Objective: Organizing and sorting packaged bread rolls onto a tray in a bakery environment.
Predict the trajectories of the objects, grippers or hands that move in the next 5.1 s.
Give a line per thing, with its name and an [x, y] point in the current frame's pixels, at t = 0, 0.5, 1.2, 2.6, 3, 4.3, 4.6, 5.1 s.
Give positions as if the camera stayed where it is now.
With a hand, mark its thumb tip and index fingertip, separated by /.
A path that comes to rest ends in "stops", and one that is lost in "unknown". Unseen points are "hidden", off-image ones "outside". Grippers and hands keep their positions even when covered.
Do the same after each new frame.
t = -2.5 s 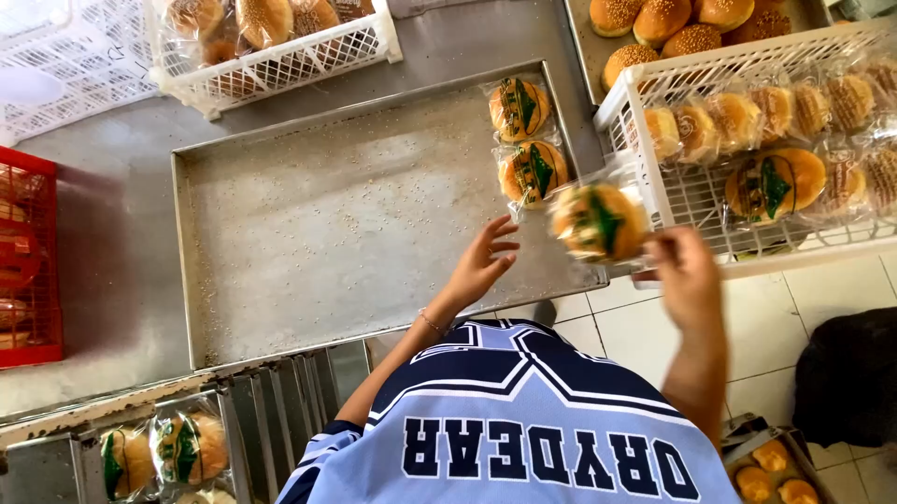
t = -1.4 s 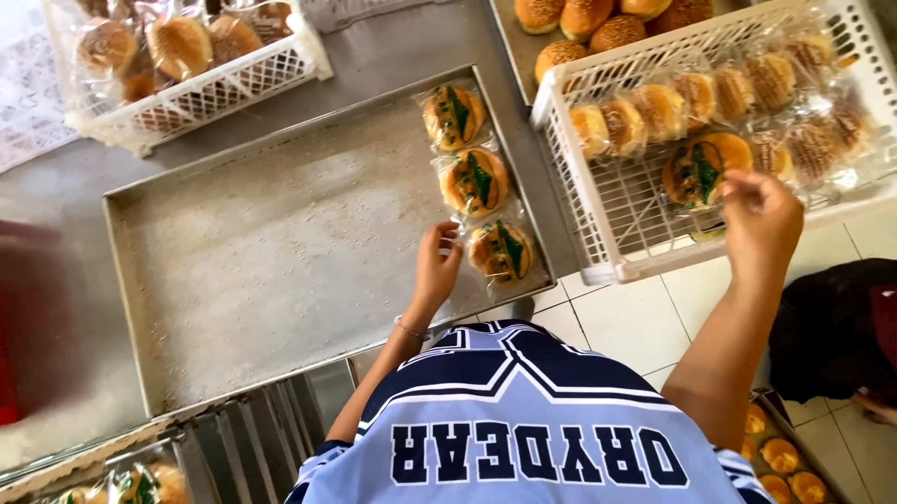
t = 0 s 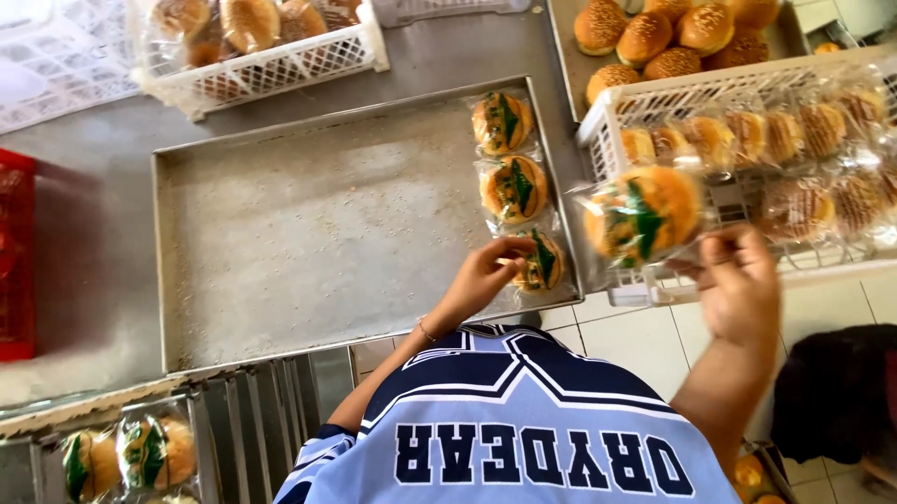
wrapped bun with green label: [641, 216] [476, 233] [449, 141] stops
wrapped bun with white print: [636, 148] [636, 148] [636, 148] [636, 148] [636, 148] [636, 148] [636, 148] [621, 164]
white plastic crate: [757, 179] [757, 179] [757, 179] [757, 179] [757, 179] [741, 191] [728, 196] [728, 196]
left hand: [524, 265]/[535, 247] [463, 247]/[463, 240] [437, 148]/[424, 148] [269, 97]/[226, 73] unknown
right hand: [710, 243]/[709, 237] [520, 258]/[518, 253] [551, 268]/[546, 249] [558, 267]/[536, 267] [506, 275]/[491, 276] [591, 259]/[618, 225] [618, 221]/[630, 204] [639, 181]/[647, 181]

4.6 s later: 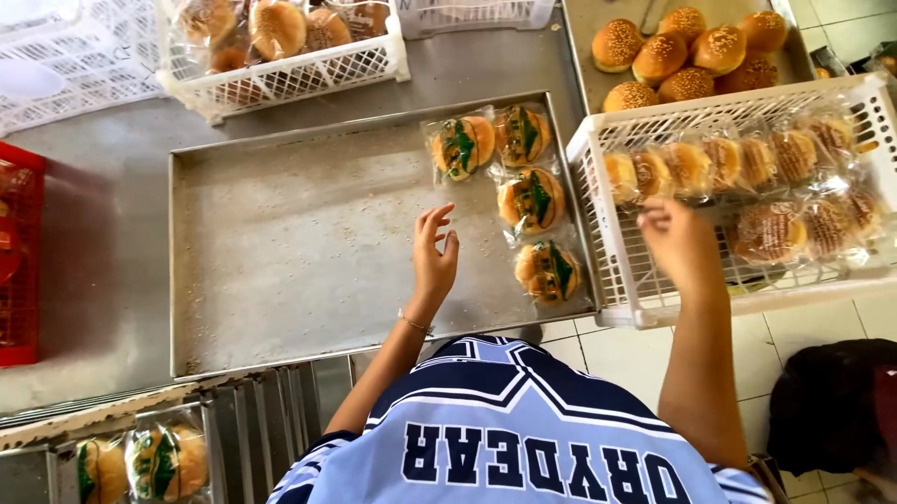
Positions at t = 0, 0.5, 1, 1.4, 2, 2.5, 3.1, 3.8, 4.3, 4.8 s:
wrapped bun with white print: [619, 178] [635, 170] [504, 201] [472, 214] [463, 212] [470, 207] stops
wrapped bun with white print: [650, 174] [650, 174] [650, 174] [650, 174] [650, 174] [643, 184] [687, 170] [462, 272] [473, 274] [474, 292]
wrapped bun with white print: [685, 168] [685, 168] [685, 168] [685, 168] [685, 168] [685, 168] [685, 168] [685, 168] [685, 168] [668, 175]
left hand: [455, 236]/[454, 205] [453, 237]/[453, 213] [475, 244]/[456, 204] [478, 243]/[449, 202] [481, 229]/[458, 194] [472, 238]/[452, 207] [461, 245]/[444, 213] [472, 291]/[442, 240] [476, 297]/[464, 253] [460, 270]/[435, 234]
right hand: [630, 224]/[642, 209] [650, 187]/[658, 187] [538, 224]/[542, 227] [503, 233]/[507, 230] [627, 222]/[625, 209] [651, 193]/[676, 222] [728, 190]/[722, 202] [509, 287]/[503, 301] [519, 307]/[517, 299] [692, 194]/[704, 204]

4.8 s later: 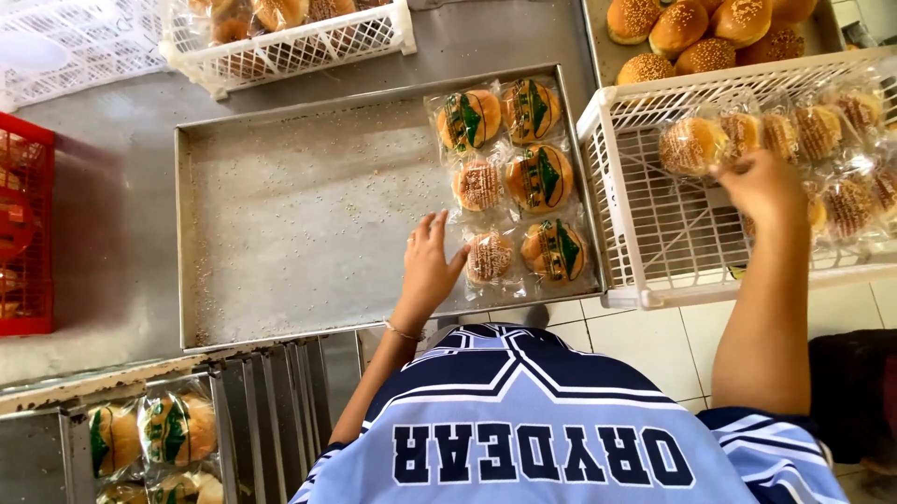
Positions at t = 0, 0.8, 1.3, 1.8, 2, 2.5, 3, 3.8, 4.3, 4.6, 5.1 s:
wrapped bun with white print: [476, 185] [476, 185] [487, 199] [484, 214] [484, 223] stops
wrapped bun with white print: [488, 256] [488, 256] [488, 256] [488, 256] [488, 256] [488, 256] [488, 256] [485, 282] [497, 282] stops
wrapped bun with white print: [692, 146] [693, 127] [528, 146] [492, 161] [483, 160] [504, 144] [485, 156] [481, 169] stops
wrapped bun with white print: [740, 136] [740, 136] [740, 136] [740, 136] [740, 136] [740, 136] [740, 136] [740, 136] [740, 136] [740, 136] [721, 147]
left hand: [469, 247]/[444, 210] [471, 238]/[447, 198] [490, 225]/[490, 184] [478, 208]/[454, 179] [479, 189]/[449, 149] [458, 159]/[445, 135] [487, 185]/[474, 143] [495, 187]/[475, 146] [495, 196]/[484, 156] [497, 178]/[487, 144] [473, 189]/[460, 159]
right hand: [717, 168]/[730, 179] [742, 147]/[738, 160] [572, 159]/[572, 165] [513, 171]/[521, 181] [505, 179]/[516, 184] [541, 161]/[542, 168] [489, 185]/[483, 158] [468, 298]/[468, 272] [588, 283]/[570, 264] [746, 170]/[764, 161] [725, 171]/[749, 167]

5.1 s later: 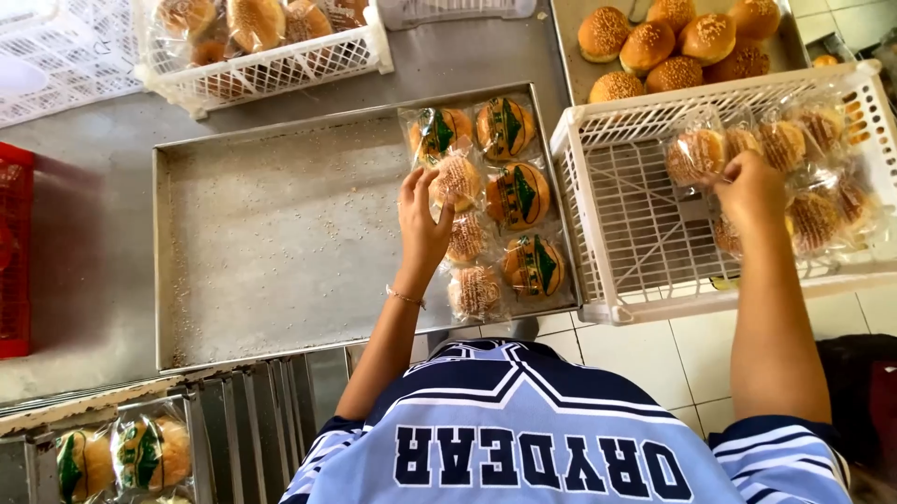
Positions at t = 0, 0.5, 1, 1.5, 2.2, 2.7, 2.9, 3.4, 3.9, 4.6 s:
wrapped bun with white print: [697, 157] [692, 114] [398, 180] [387, 147] [396, 138] stops
wrapped bun with white print: [732, 234] [732, 234] [732, 234] [732, 234] [732, 234] [732, 234] [732, 234] [764, 238] [744, 230] [677, 197]
left hand: [451, 201]/[438, 172] [431, 199]/[419, 171] [402, 186]/[370, 158] [389, 157]/[369, 139] [562, 138]/[547, 74] [744, 210]/[758, 185] [732, 201]/[752, 184] [763, 202]/[767, 191] [773, 200]/[772, 191] [673, 134]/[690, 121]
right hand: [705, 179]/[728, 176] [722, 150]/[740, 157] [433, 212]/[443, 202] [508, 227]/[508, 208] [826, 250]/[839, 234] [756, 266]/[788, 242] [760, 262]/[777, 240] [772, 268]/[774, 252] [760, 266]/[758, 263] [713, 239]/[712, 225]

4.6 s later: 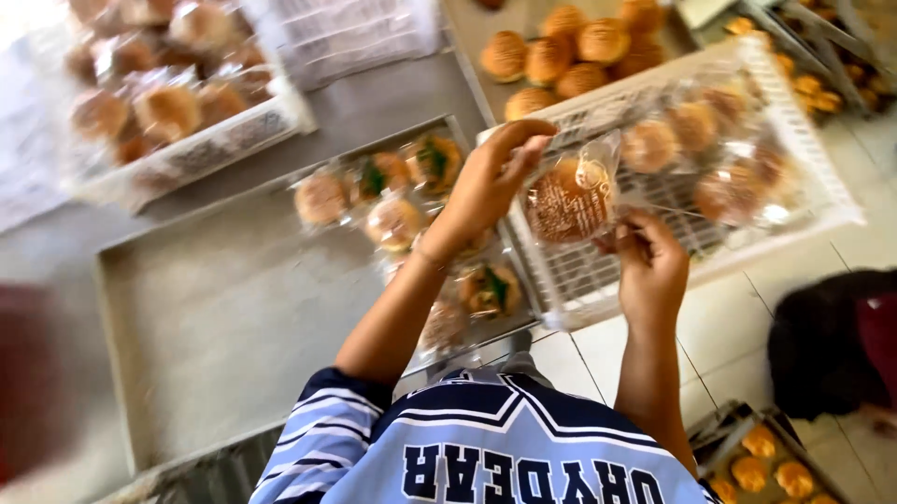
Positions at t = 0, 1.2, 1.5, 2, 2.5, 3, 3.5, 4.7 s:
wrapped bun with white print: [570, 199] [357, 248] [351, 246] [343, 248] stops
wrapped bun with white print: [649, 146] [649, 146] [649, 146] [649, 146] [649, 146] [649, 146] [649, 146] [487, 240]
left hand: [541, 146]/[555, 130] [361, 266]/[317, 238] [357, 266]/[328, 240] [365, 228]/[334, 196] [569, 102]/[576, 45] [642, 108]/[670, 101] [642, 109]/[653, 107] [399, 258]/[392, 243]
right hand: [619, 229]/[615, 216] [397, 296]/[395, 250] [419, 300]/[410, 262] [566, 294]/[555, 256] [796, 224]/[801, 196] [693, 176]/[695, 164] [685, 200]/[682, 191] [542, 250]/[541, 255]

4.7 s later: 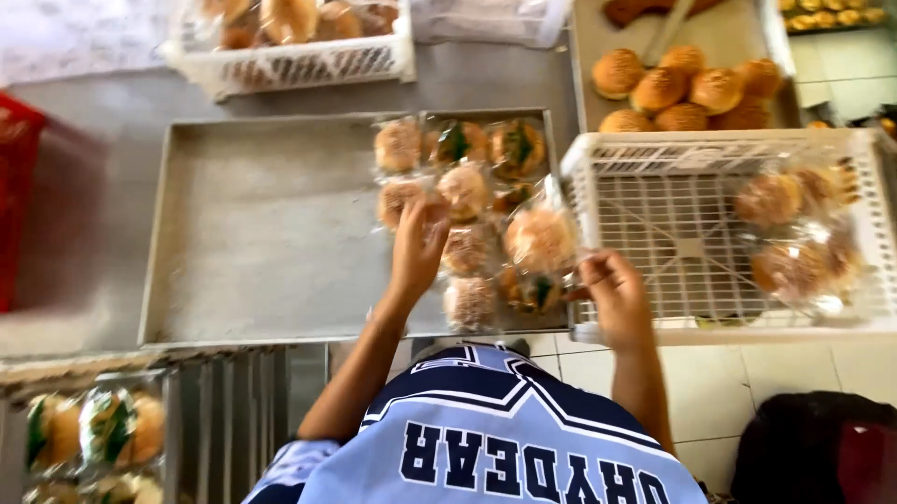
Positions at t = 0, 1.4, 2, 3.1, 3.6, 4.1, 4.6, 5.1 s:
wrapped bun with white print: [540, 238] [410, 248] stops
wrapped bun with white print: [785, 269] [785, 269] [785, 269] [780, 275] [774, 254] [540, 236] [418, 312] [422, 308]
left hand: [457, 224]/[455, 209] [431, 263]/[386, 218] [682, 213]/[665, 139] [700, 285]/[709, 257] [714, 275]/[700, 255] [538, 260]/[507, 198] [412, 309]/[396, 291] [417, 295]/[392, 251]
right hand: [592, 264]/[587, 269] [494, 299]/[491, 279] [774, 315]/[776, 303] [809, 303]/[809, 300] [815, 289]/[812, 289] [578, 286]/[576, 279] [418, 349]/[417, 298] [435, 337]/[430, 297]

